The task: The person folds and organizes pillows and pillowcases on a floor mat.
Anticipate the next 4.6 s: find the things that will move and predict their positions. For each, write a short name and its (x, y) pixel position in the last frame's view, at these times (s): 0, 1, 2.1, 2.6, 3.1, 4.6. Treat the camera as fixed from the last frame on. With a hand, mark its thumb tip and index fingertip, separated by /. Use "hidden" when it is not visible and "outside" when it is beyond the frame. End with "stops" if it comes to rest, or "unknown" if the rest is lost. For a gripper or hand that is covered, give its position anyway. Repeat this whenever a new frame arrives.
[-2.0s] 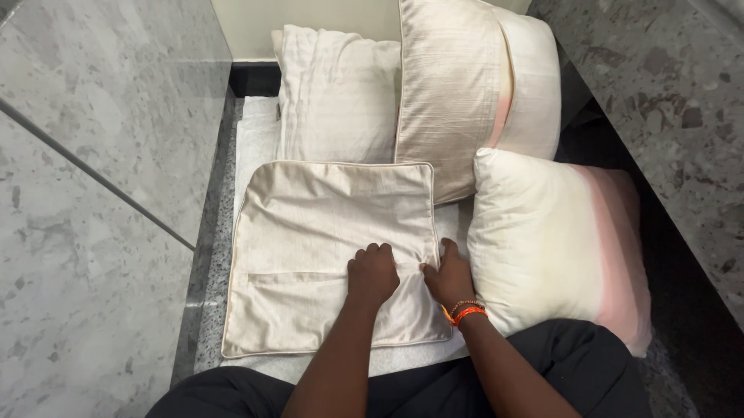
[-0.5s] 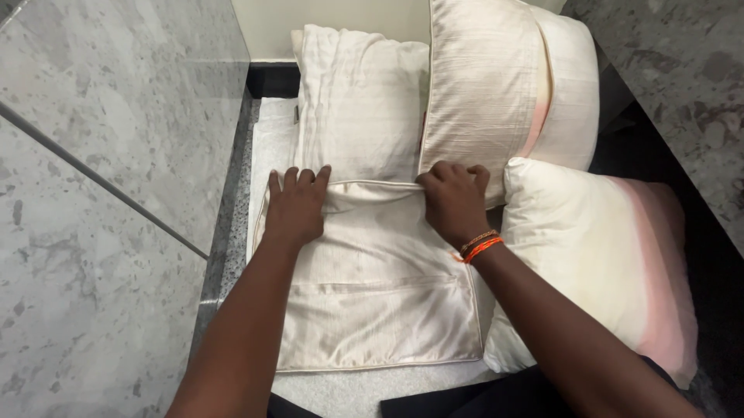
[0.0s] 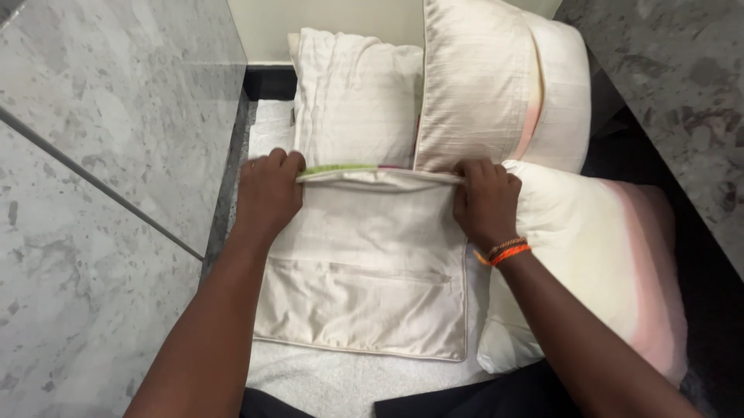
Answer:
green, maroon and cream pillowcase: (363, 265) (367, 275) (359, 301) (362, 301) (357, 299) (366, 283)
left hand: (295, 174)/(296, 169) (325, 208)/(317, 198) (273, 252)/(274, 243) (257, 300)/(264, 284) (266, 325)/(265, 312) (269, 250)/(253, 241)
right hand: (462, 192)/(460, 170) (375, 299)/(408, 252) (452, 306)/(457, 297) (448, 349)/(452, 335) (450, 367)/(445, 355) (464, 240)/(469, 226)

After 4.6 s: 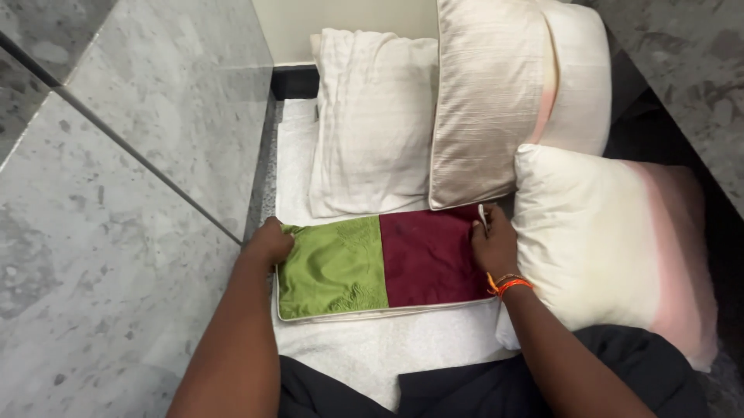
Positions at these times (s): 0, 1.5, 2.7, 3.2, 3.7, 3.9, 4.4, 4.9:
left hand: (293, 234)/(278, 227) (310, 268)/(295, 252) (291, 225)/(283, 242) (286, 232)/(269, 220) (302, 265)/(300, 250) (301, 264)/(300, 250) (305, 214)/(306, 212) (306, 227)/(305, 226)
right hand: (475, 220)/(480, 207) (457, 259)/(440, 240) (324, 324)/(327, 318) (306, 320)/(314, 278) (302, 298)/(325, 240) (306, 285)/(327, 232) (279, 289)/(294, 248) (273, 299)/(284, 261)

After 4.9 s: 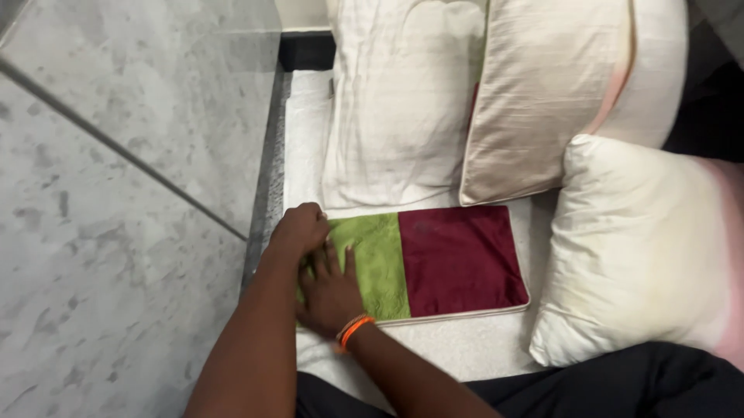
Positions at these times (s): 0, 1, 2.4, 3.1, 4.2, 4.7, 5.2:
green, maroon and cream pillowcase: (405, 265) (408, 268) (410, 267) (424, 266) (384, 266) (374, 272) (372, 271)
left hand: (325, 220)/(323, 219) (400, 244)/(366, 219) (421, 237)/(409, 207) (445, 242)/(422, 216) (371, 216)/(370, 220) (336, 236)/(337, 239) (337, 234)/(309, 224)
right hand: (291, 301)/(302, 259) (400, 303)/(434, 256) (492, 231)/(537, 219) (521, 229)/(534, 222) (395, 272)/(400, 244) (429, 260)/(442, 246) (403, 284)/(426, 260)

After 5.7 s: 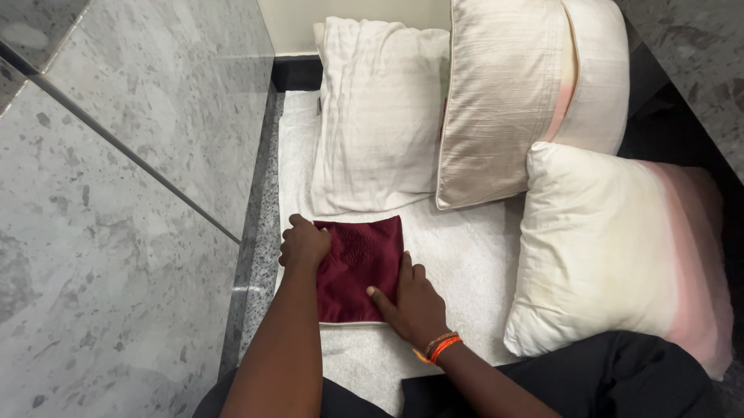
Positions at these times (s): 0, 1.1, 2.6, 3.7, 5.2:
green, maroon and cream pillowcase: (355, 271) (396, 272) (392, 263) (395, 269) (396, 270)
left hand: (325, 230)/(296, 225) (360, 240)/(349, 231) (399, 248)/(365, 226) (406, 257)/(382, 228) (369, 245)/(328, 233)
right hand: (368, 292)/(410, 252) (388, 277)/(406, 231) (394, 260)/(410, 221) (396, 263)/(405, 227) (409, 266)/(440, 224)

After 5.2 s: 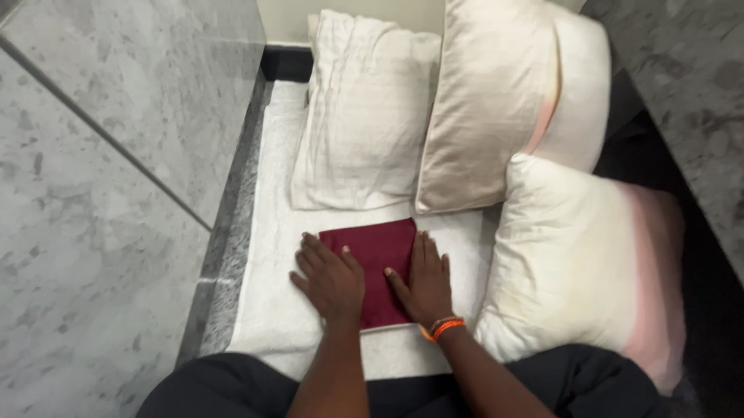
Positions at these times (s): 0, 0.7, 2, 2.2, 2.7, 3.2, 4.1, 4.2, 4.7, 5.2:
green, maroon and cream pillowcase: (372, 273) (374, 242) (376, 285) (378, 283) (370, 282) (368, 284) (374, 287) (374, 287) (371, 283) (367, 285)
left hand: (346, 246)/(305, 232) (322, 218)/(321, 214) (342, 253)/(318, 261) (343, 261)/(327, 273) (337, 254)/(320, 264) (330, 256)/(316, 259) (370, 252)/(360, 222) (383, 263)/(368, 235) (376, 258)/(345, 231) (334, 244)/(292, 229)
right hand: (386, 269)/(419, 230) (417, 245)/(418, 229) (419, 254)/(422, 255) (414, 247)/(416, 241) (384, 277)/(418, 238) (373, 289)/(400, 237) (382, 295)/(376, 270) (387, 289)/(385, 255) (383, 278)/(390, 242) (375, 285)/(403, 240)

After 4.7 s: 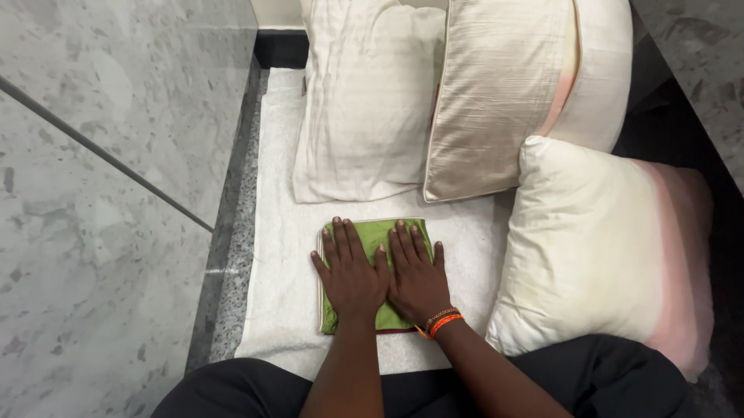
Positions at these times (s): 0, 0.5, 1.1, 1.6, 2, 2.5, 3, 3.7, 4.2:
green, maroon and cream pillowcase: (375, 274) (371, 277) (375, 277) (374, 271) (378, 273) (376, 274) (378, 275) (351, 262) (292, 261)
left hand: (380, 249)/(347, 222) (336, 236)/(292, 221) (379, 258)/(351, 234) (381, 255)/(349, 227) (372, 251)/(345, 221) (362, 243)/(308, 228) (349, 247)/(315, 256) (310, 225)/(299, 228) (253, 235)/(219, 221)
right hand: (388, 269)/(394, 231) (380, 276)/(408, 229) (383, 297)/(386, 255) (379, 288)/(399, 237) (389, 275)/(414, 230) (390, 268)/(429, 229) (407, 257)/(424, 243) (385, 263)/(389, 238) (332, 264)/(348, 230)

